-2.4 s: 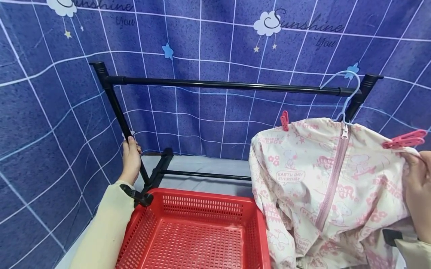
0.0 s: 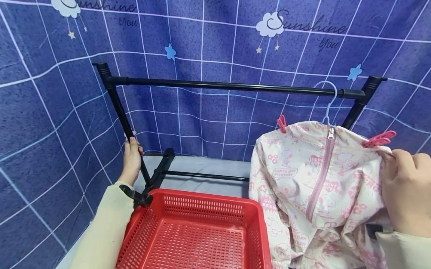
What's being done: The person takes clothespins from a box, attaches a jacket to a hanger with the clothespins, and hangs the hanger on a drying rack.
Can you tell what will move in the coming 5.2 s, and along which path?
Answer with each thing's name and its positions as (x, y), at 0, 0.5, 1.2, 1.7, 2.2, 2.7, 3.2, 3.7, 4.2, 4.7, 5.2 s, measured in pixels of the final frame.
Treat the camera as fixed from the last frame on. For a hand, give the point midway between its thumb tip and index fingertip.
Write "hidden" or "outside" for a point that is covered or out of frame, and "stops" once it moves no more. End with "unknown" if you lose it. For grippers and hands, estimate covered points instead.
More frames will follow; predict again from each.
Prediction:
pink patterned jacket clipped to a blue hanger: (319, 190) (316, 192) (313, 193) stops
left hand: (130, 140) (130, 140) (130, 140) (131, 140) (131, 140) (131, 139) (131, 139) (130, 139) (130, 137) (125, 133) (124, 131)
right hand: (390, 154) (384, 157) (383, 165) (376, 166) (376, 170) (377, 174) (379, 177) (383, 182) (374, 178) (363, 177) (350, 175)

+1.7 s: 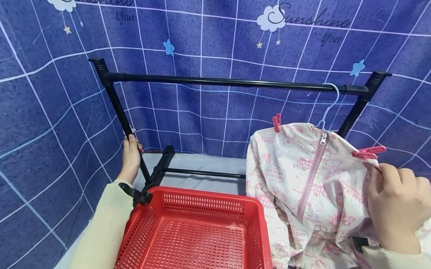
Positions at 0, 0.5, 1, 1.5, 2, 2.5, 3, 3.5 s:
left hand: (130, 138) (129, 137) (129, 137) (129, 137) (129, 137) (128, 135) (123, 131) (123, 129)
right hand: (379, 165) (379, 168) (380, 172) (382, 176) (386, 181) (377, 177) (366, 176) (353, 174)

